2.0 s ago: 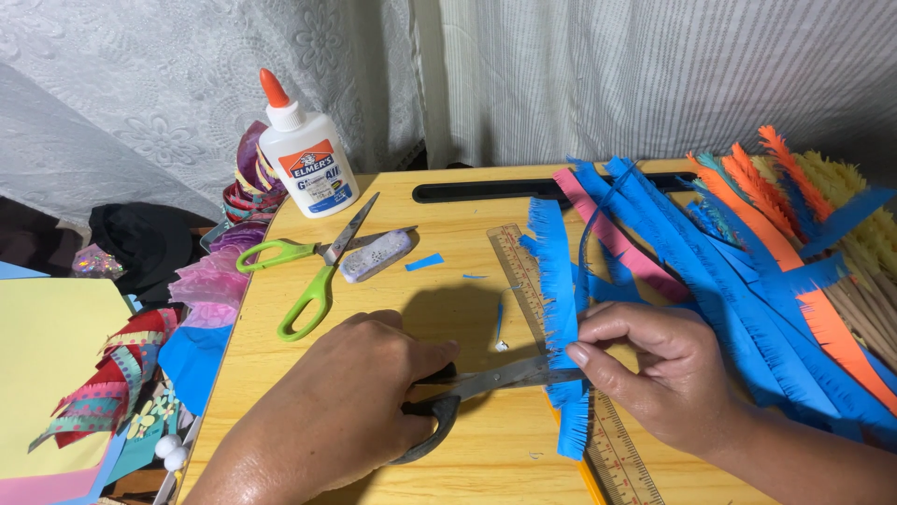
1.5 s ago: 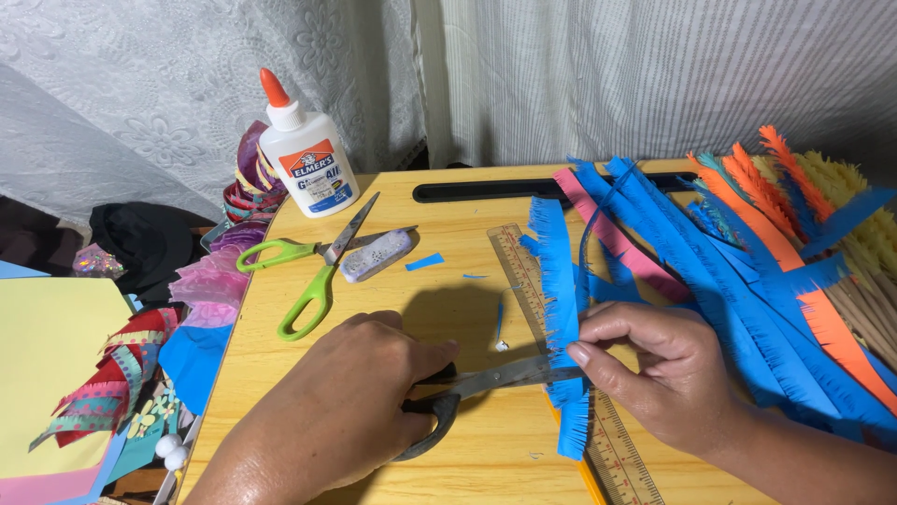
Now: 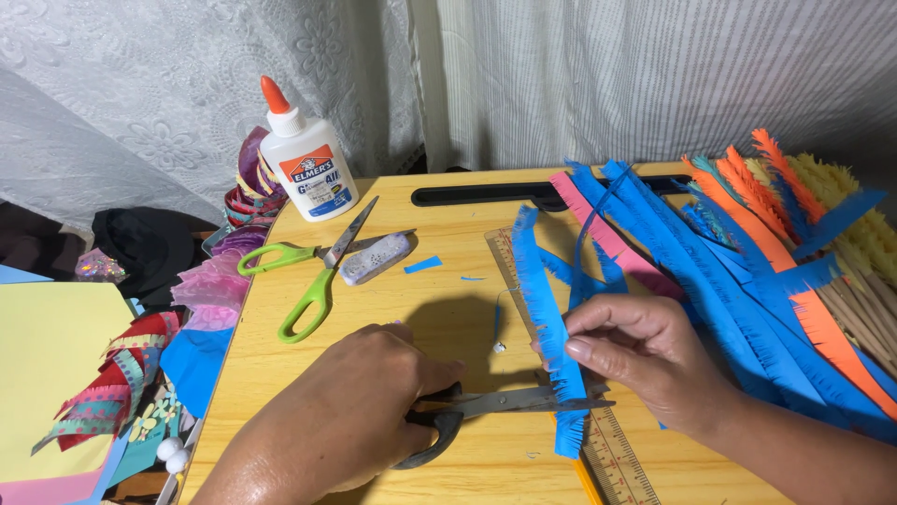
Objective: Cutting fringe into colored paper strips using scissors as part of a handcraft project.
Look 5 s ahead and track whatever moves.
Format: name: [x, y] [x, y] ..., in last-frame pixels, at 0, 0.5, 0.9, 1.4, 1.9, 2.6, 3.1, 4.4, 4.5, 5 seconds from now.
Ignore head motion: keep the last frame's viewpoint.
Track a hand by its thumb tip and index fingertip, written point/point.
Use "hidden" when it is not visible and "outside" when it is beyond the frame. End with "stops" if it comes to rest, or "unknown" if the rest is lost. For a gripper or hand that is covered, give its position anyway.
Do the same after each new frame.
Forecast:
black-handled scissors: [474, 405] [472, 387] [470, 381] [471, 385] [470, 384] [478, 407] [475, 405] [477, 367] stops
blue fringed paper strip: [547, 316] [567, 313] [567, 313] [564, 316] [561, 317] [523, 350] [537, 332] [560, 314] stops
left hand: [426, 430]/[423, 416] [417, 420]/[410, 402] [418, 416]/[414, 395] [420, 421]/[413, 400] [421, 419]/[411, 398] [434, 443]/[439, 410] [429, 437]/[427, 413] [431, 403]/[442, 377] [430, 403]/[427, 388] [428, 398]/[418, 389]
right hand: [569, 348]/[559, 351] [574, 337]/[589, 351] [573, 337]/[589, 353] [572, 345]/[582, 357] [570, 345]/[577, 358] [558, 362]/[543, 310] [566, 354]/[539, 321] [569, 347]/[555, 302] stops

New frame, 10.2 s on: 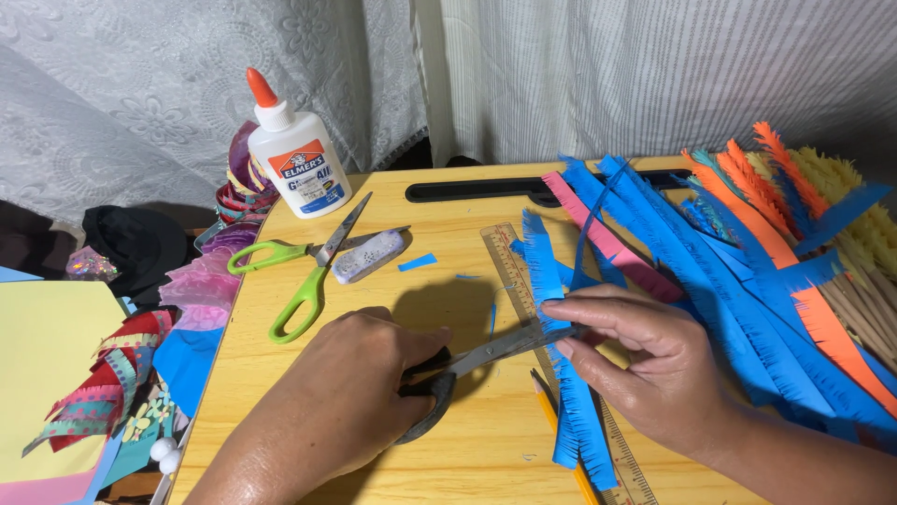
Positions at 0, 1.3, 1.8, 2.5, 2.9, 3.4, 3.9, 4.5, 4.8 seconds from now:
black-handled scissors: [467, 362] [460, 366] [459, 365] [462, 364] [460, 364] [457, 367] [454, 370] [444, 366] [442, 369]
blue fringed paper strip: [554, 318] [555, 316] [554, 313] [553, 314] [556, 315] [572, 309] [566, 300] [552, 268] [553, 268]
left hand: [420, 387]/[411, 385] [415, 399]/[415, 384] [413, 402]/[414, 382] [409, 400]/[406, 385] [408, 401]/[407, 385] [407, 405]/[400, 390] [404, 408]/[397, 390] [389, 402]/[375, 388] [391, 402]/[379, 392]
right hand: [559, 345]/[545, 308] [568, 345]/[550, 300] [567, 349]/[548, 290] [566, 348]/[547, 289] [568, 341]/[551, 297] [593, 317]/[569, 294] [578, 327]/[554, 278] [571, 341]/[559, 277] [570, 339]/[559, 278]

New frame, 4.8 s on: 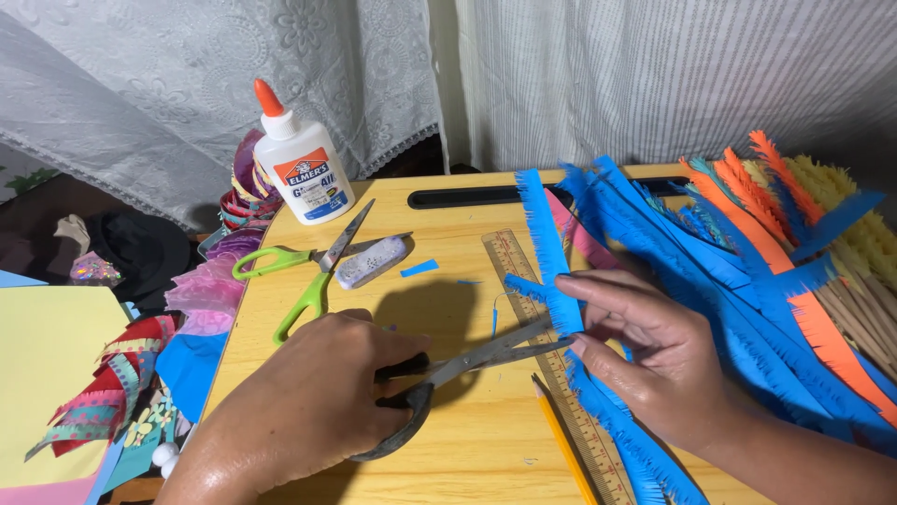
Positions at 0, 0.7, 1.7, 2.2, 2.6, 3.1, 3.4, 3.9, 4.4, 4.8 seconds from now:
black-handled scissors: [444, 373] [462, 365] [477, 370] stops
left hand: [394, 406]/[382, 396] [416, 398]/[421, 380] [431, 405]/[433, 387] [432, 405]/[444, 374] [430, 404]/[441, 377] [431, 404]/[450, 366] [432, 406]/[449, 373] [431, 405]/[438, 386] stops

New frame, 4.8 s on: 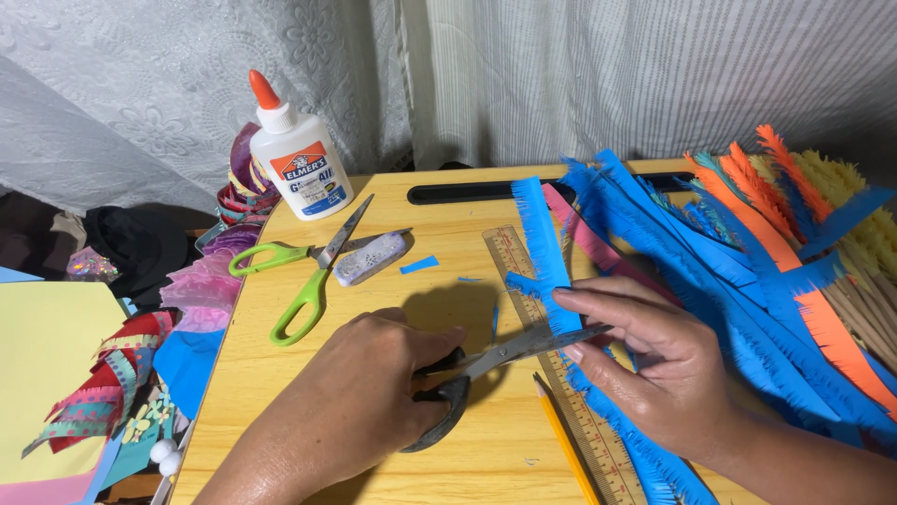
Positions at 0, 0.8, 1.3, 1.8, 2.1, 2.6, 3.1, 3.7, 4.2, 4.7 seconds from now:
blue fringed paper strip: [552, 276] [553, 276] [552, 277] [556, 280] [551, 283] [556, 280] [552, 282] [552, 290] [550, 304] [555, 315]
right hand: [572, 348]/[558, 294] [570, 348]/[558, 294] [566, 350]/[559, 292] [577, 339]/[562, 299] [577, 341]/[552, 303] [575, 345]/[554, 300] [570, 345]/[551, 305] [576, 341]/[555, 312] [569, 345]/[554, 297] [576, 346]/[554, 312]

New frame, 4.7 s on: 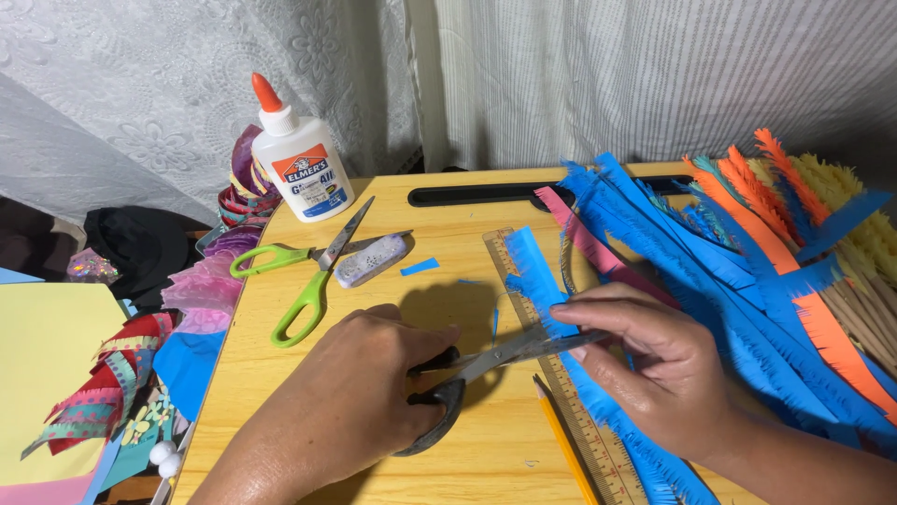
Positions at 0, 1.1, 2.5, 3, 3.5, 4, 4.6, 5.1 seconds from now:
blue fringed paper strip: [555, 317] [564, 321] [561, 327] [562, 327] [566, 327] [567, 329] [566, 341] [568, 342]
left hand: [424, 405]/[420, 388] [422, 402]/[415, 387] [430, 408]/[435, 388] [429, 406]/[433, 383] [430, 403]/[438, 378] [427, 405]/[447, 368] [428, 400]/[432, 378] [426, 400]/[451, 347]
right hand: [576, 348]/[554, 314] [570, 351]/[558, 305] [572, 351]/[551, 310] [570, 355]/[557, 299] [579, 347]/[562, 301] [577, 344]/[560, 299] stops

